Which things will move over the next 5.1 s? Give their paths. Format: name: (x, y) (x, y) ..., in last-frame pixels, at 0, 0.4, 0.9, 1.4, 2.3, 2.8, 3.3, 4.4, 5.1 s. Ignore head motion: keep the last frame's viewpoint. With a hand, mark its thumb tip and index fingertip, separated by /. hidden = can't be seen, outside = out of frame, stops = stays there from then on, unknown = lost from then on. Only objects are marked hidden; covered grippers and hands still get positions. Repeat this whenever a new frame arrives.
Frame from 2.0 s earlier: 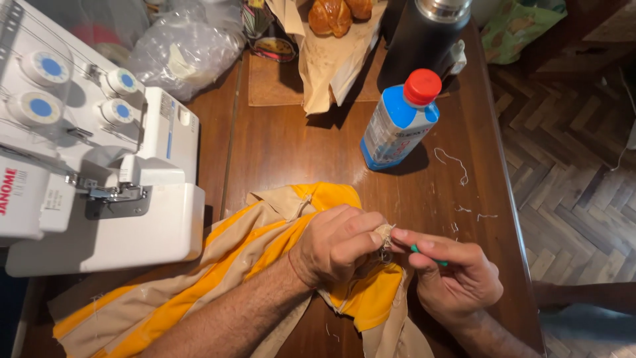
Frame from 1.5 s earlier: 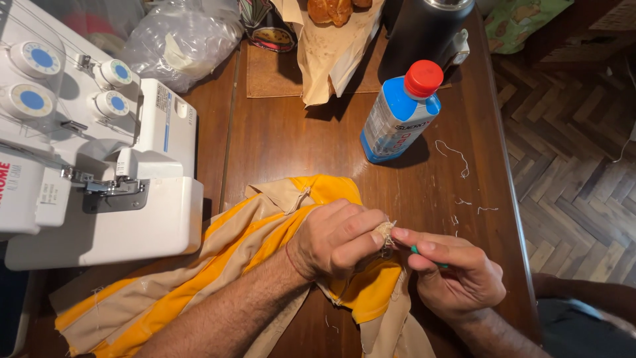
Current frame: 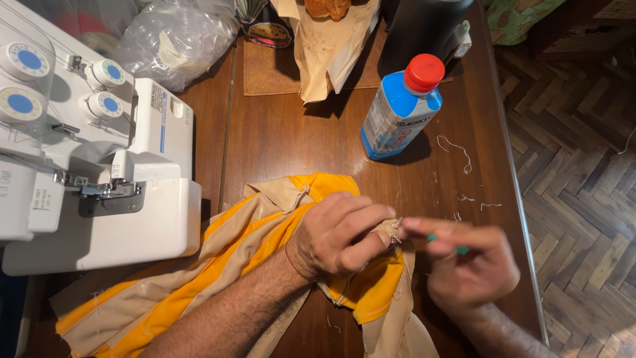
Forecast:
yellow and beige striped garment: (270, 245) (278, 244) (283, 246) stops
green-handled seam ripper: (433, 240) (437, 197) (421, 170) (420, 171) (435, 191) (446, 190) (435, 181) (435, 174) (427, 186)
left hand: (395, 234)/(382, 234) (386, 220)/(388, 210) (392, 217)/(389, 213) (394, 217)/(395, 220) (388, 208)/(386, 210) (392, 210)/(383, 214) (375, 197)/(354, 209) (386, 198)/(405, 180) (390, 207)/(404, 198)
right hand: (434, 243)/(440, 238) (447, 197)/(435, 192) (428, 166)/(421, 162) (429, 168)/(423, 162) (445, 188)/(426, 178) (455, 191)/(432, 219) (389, 206)/(428, 201) (402, 206)/(434, 195) (485, 174)/(479, 193)

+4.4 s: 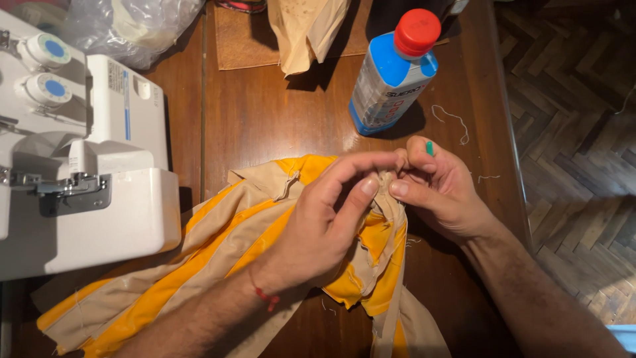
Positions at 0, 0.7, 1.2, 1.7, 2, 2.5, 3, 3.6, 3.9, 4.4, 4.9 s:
green-handled seam ripper: (429, 150) (421, 164) (414, 175) (408, 175) (407, 178) (408, 180) (405, 188) (405, 191) (406, 185) (412, 188) (413, 198)
left hand: (375, 180)/(396, 159) (380, 189)/(396, 178) (387, 196)/(404, 178) (392, 201)/(404, 184) (389, 201)/(402, 187) (392, 203)/(402, 194) (392, 206)/(403, 197) (390, 204)/(369, 192) (388, 197)/(364, 193) (389, 200)/(353, 203) (391, 203)/(348, 212)
right hand: (394, 187)/(428, 173) (484, 148)/(477, 169) (423, 158)/(395, 179) (406, 159)/(377, 163) (405, 161)/(377, 171) (407, 161)/(388, 185) (401, 165)/(387, 194) (399, 169)/(388, 198) (404, 166)/(385, 186) (419, 174)/(394, 182) (423, 193)/(395, 189)

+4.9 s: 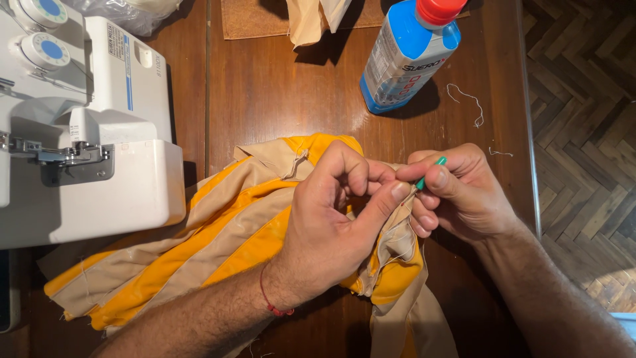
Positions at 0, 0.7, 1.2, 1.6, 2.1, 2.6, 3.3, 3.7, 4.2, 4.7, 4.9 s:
yellow and beige striped garment: (275, 214) (277, 215) (274, 217) (277, 223) (280, 225) (281, 222) (269, 223) (275, 222) (279, 222) (281, 224) (285, 224)
green-handled seam ripper: (422, 182) (451, 148) (462, 145) (469, 146) (473, 172) (476, 170) (454, 194) (475, 164) (459, 158) (497, 156) (466, 188)
left hand: (400, 187)/(355, 195) (395, 174)/(358, 187) (387, 179)/(359, 191) (408, 184)/(388, 183) (398, 189)/(382, 203) (399, 189)/(384, 206) (389, 193)/(367, 204) (391, 191)/(389, 204) (403, 204)/(394, 209) (407, 206)/(401, 212) (414, 207)/(405, 210)
right hand: (433, 178)/(403, 173) (408, 175)/(452, 175) (416, 185)/(454, 173) (415, 172)/(457, 173) (412, 191)/(461, 199) (412, 191)/(463, 196) (399, 199)/(447, 212) (417, 188)/(463, 189) (405, 189)/(452, 186) (529, 134)/(474, 153) (483, 175)/(447, 181)

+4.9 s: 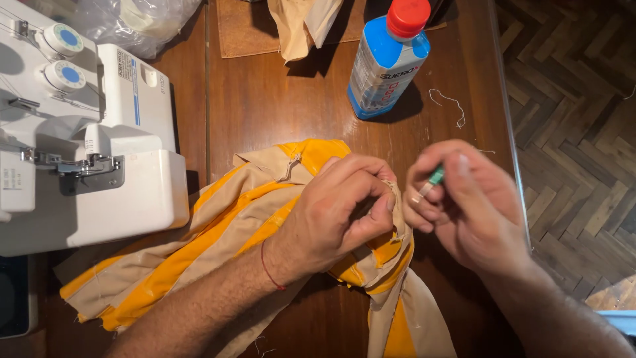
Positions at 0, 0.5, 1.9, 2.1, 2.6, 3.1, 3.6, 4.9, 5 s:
green-handled seam ripper: (434, 178) (417, 179) (416, 185) (413, 186) (410, 185) (443, 141) (431, 149) (426, 146) (420, 141)
left hand: (390, 198)/(383, 201) (386, 198)/(388, 201) (395, 208)/(395, 203) (394, 206)/(394, 197) (382, 196)/(385, 192) (384, 185)/(376, 189) (377, 170)/(367, 175) (368, 174)/(368, 180) (368, 172)/(367, 179)
right hand: (448, 165)/(418, 173) (430, 150)/(410, 178) (418, 157)/(406, 192) (417, 161)/(401, 198) (418, 167)/(388, 185) (449, 132)/(419, 137) (394, 178)/(418, 159) (388, 173)/(413, 157) (391, 169)/(407, 149)

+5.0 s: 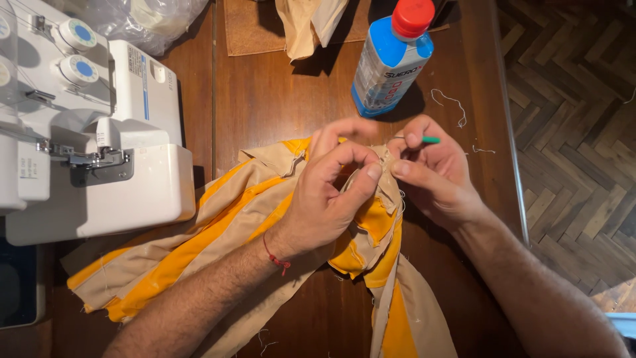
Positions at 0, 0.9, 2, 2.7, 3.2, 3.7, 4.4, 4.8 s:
yellow and beige striped garment: (283, 214) (264, 244) (261, 229) (269, 223) stops
green-handled seam ripper: (424, 139) (396, 163) (368, 194) (370, 210) (360, 202) (355, 195) stops
left hand: (374, 168)/(373, 175) (351, 200)/(349, 200) (333, 190)/(336, 190) (336, 194)/(337, 193) (331, 192)/(332, 193) stops
right hand: (397, 166)/(412, 147) (410, 151)/(380, 154) (366, 199)/(370, 186) (352, 207)/(366, 204) (354, 205)/(362, 199) (351, 202)/(356, 195) stops

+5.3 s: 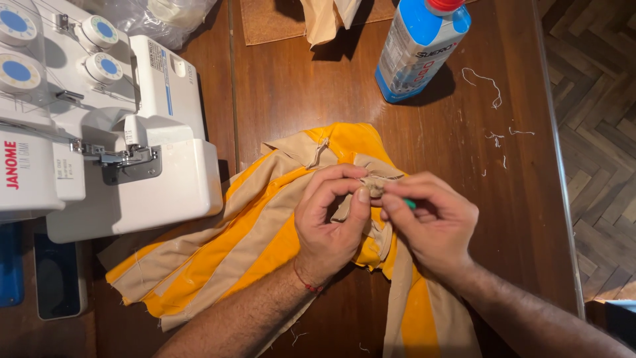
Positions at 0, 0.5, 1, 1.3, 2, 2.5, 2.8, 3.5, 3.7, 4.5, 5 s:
green-handled seam ripper: (403, 200) (406, 207) (404, 201) (383, 190) (377, 189) (378, 188) (378, 189) hidden hidden (406, 182) (402, 179)
right hand: (384, 199)/(390, 186) (385, 201)/(394, 193) (386, 198)/(389, 188) (380, 196)/(381, 186) (377, 194)/(380, 181) (378, 192)/(378, 183) (376, 192)/(382, 182) (424, 162)/(414, 161) (385, 186)/(382, 174) (386, 179)/(389, 187) (384, 179)/(386, 184)

